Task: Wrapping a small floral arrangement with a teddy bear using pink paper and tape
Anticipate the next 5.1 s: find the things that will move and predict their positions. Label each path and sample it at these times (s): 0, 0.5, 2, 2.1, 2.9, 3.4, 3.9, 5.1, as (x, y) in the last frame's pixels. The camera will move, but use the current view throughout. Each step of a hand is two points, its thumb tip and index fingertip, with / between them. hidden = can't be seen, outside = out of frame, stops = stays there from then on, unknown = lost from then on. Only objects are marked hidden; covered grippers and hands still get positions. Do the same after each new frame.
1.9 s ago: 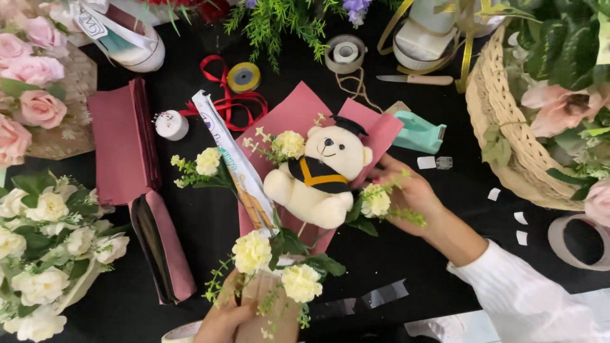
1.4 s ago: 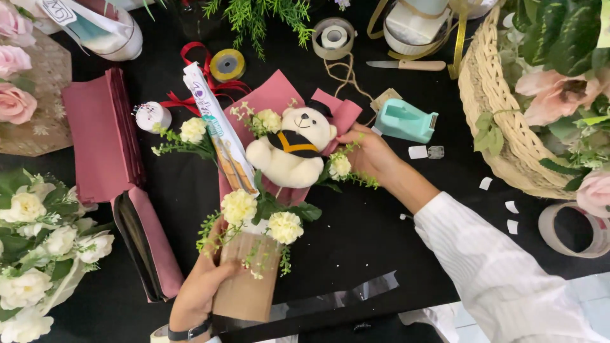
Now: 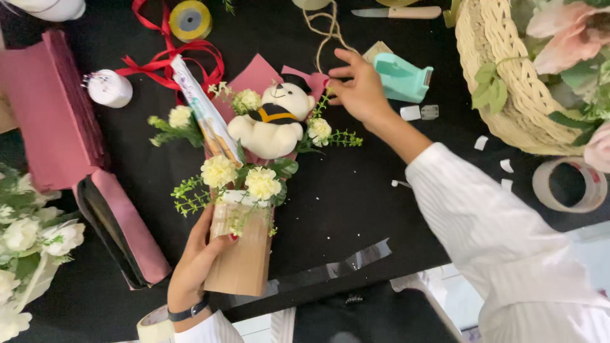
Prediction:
roll of clear yellowish tape: (155, 326) (155, 326) outside outside (172, 315) (171, 315) (171, 313) (202, 286)
black-handled scissors: (436, 184) (436, 184) (436, 184) (436, 184) (436, 184) (436, 184) (436, 184) (444, 172)
left hand: (232, 233)/(218, 191) (212, 267)/(195, 263) outside/(128, 337) outside/(143, 342) (145, 320)/(158, 308) (151, 301)/(159, 292) (169, 313)/(156, 277) (433, 230)/(442, 237)
right hand: (329, 85)/(334, 53) (388, 249)/(379, 230) (427, 242)/(432, 247) (440, 236)/(442, 242) (452, 247)/(451, 246) (433, 244)/(439, 215) (430, 241)/(446, 210) (467, 192)/(466, 162)

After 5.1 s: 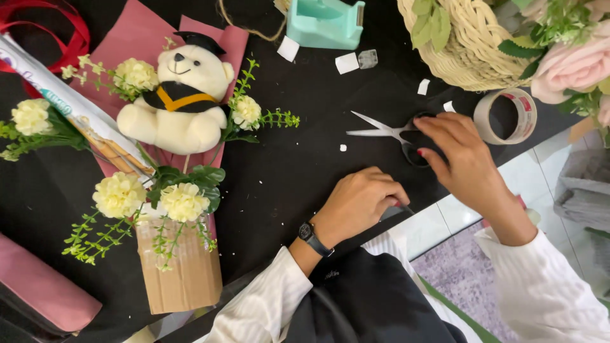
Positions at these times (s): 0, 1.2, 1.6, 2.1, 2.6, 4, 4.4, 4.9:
teddy bear bouquet in pink paper: (167, 157) (167, 157) (167, 157) (167, 157) (167, 157) (171, 163) (158, 165) (154, 128)
black-handled scissors: (398, 133) (406, 267) (407, 264) (403, 260) (434, 213) (426, 151) stops
cut piece of clear tape: hidden hidden hidden hidden (404, 173) (273, 221) (302, 235) (284, 247)
left hand: (394, 199)/(405, 205) (408, 206)/(413, 210) (411, 211)/(415, 217) (406, 207)/(411, 211) (391, 176)/(410, 166) (217, 224)/(131, 245) (205, 240)/(137, 240) (222, 269)/(155, 231)
right hand: (424, 151)/(420, 119) (386, 286)/(394, 274) (389, 276)/(395, 270) (379, 265)/(393, 269) (413, 250)/(429, 204) (300, 215)/(297, 209) (319, 229)/(319, 220) (312, 271)/(313, 233)

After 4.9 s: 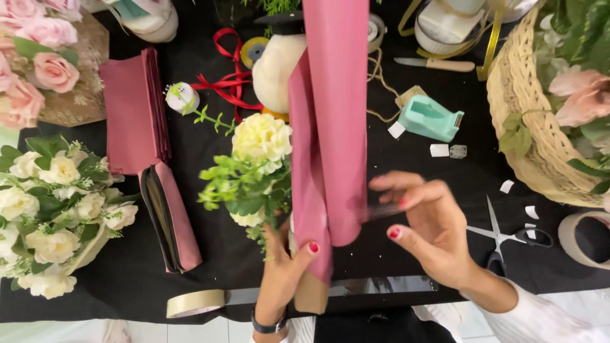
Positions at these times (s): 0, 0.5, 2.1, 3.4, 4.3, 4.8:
teddy bear bouquet in pink paper: (300, 148) (305, 144) (350, 164) (328, 146) (330, 141) (344, 148)
cut piece of clear tape: (381, 210) (387, 144) hidden (342, 225) (344, 214) (353, 218)
left hand: (314, 242)/(277, 207) (321, 257)/(316, 208) (346, 253)/(326, 253) (348, 231)/(335, 216) (352, 228)/(336, 208) (353, 234)/(326, 193)
right hand: (392, 229)/(401, 206) (363, 198)/(407, 159) unknown

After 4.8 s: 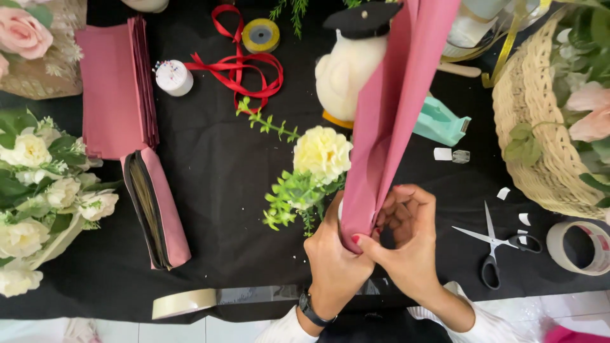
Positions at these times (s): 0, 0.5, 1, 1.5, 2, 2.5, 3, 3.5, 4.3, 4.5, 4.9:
teddy bear bouquet in pink paper: (364, 143) (369, 144) (329, 188) (301, 180) stops
black-handled scissors: (494, 242) (494, 242) (494, 242) (494, 242) (494, 242) (494, 242) (492, 260) (513, 303) (439, 340) (436, 335) (434, 332)
left hand: (372, 234)/(345, 190) (368, 235)/(340, 208) (284, 231)/(281, 209) (260, 210)/(264, 189) (261, 263)/(248, 218) (426, 278)/(445, 265) (429, 270)/(426, 276) (421, 262)/(430, 272) (442, 269)/(437, 275) stops
right hand: (357, 236)/(399, 195) (384, 229)/(393, 211) (400, 231)/(391, 208) (406, 169)/(408, 146) (479, 216)/(474, 197) (499, 263)/(510, 233) (509, 272)/(509, 243) (542, 323)/(511, 291) outside/(424, 326) (423, 332)/(422, 319) (419, 330)/(421, 319)

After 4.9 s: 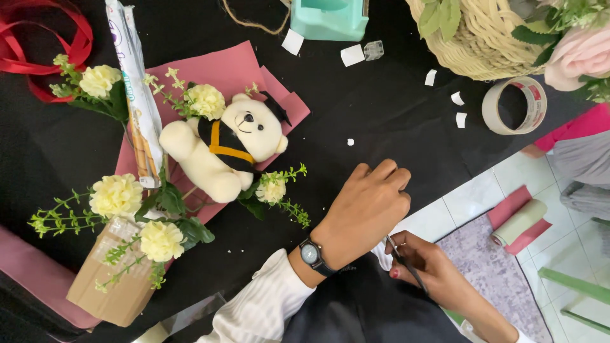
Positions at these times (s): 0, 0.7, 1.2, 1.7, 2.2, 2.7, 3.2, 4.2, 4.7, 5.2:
teddy bear bouquet in pink paper: (176, 188) (176, 188) (176, 188) (176, 188) (176, 188) (171, 189) (164, 184) (200, 144) (176, 123) (174, 152)
black-handled scissors: (402, 260) (432, 138) stops
cut piece of clear tape: hidden (414, 180) (388, 179) (370, 185) (353, 176) (358, 150) (298, 72) hidden (284, 111) (285, 120)
left hand: (390, 201)/(387, 211) (396, 191)/(407, 187) (376, 195)/(384, 184) (383, 203)/(362, 149) (292, 248)/(261, 226) (196, 253)/(66, 234) (190, 251)/(63, 215) (249, 250)/(249, 207) (265, 227)/(244, 192) (285, 232)/(267, 201)
right hand: (387, 269)/(387, 254) (438, 179)/(451, 124) (396, 180)/(391, 174) (383, 186)/(377, 183) (369, 174)/(363, 175) (374, 156)/(370, 148) (320, 131)/(313, 69) unknown

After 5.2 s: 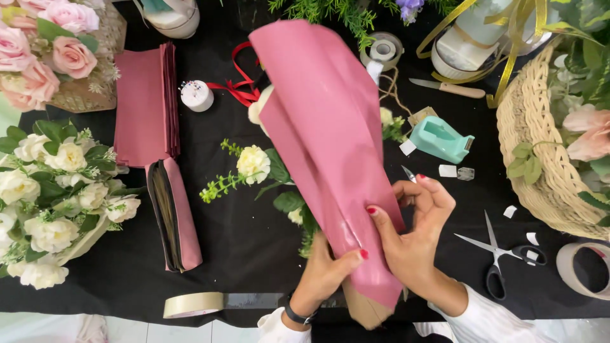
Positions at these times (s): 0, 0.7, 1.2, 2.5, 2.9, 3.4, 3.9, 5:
teddy bear bouquet in pink paper: (329, 171) (363, 176) (393, 199) (384, 213) (366, 201) (365, 202) (363, 199) (363, 197)
cut piece of clear tape: (409, 174) (381, 306) hidden (403, 129) (432, 211) (407, 195) (395, 179) (384, 172)
left hand: (365, 251)/(358, 228) (364, 257)/(349, 250) (354, 280)/(350, 245) (326, 286)/(326, 233) (324, 277)/(326, 237) (321, 279)/(326, 236) (325, 278)/(326, 236) (327, 279)/(325, 236)
right hand: (376, 207)/(418, 185) (369, 285)/(367, 248) (405, 237)/(385, 240) (419, 173)/(422, 124) (442, 214)/(443, 197) (421, 188)/(420, 185) (410, 172)/(409, 174) (397, 167)/(399, 160)

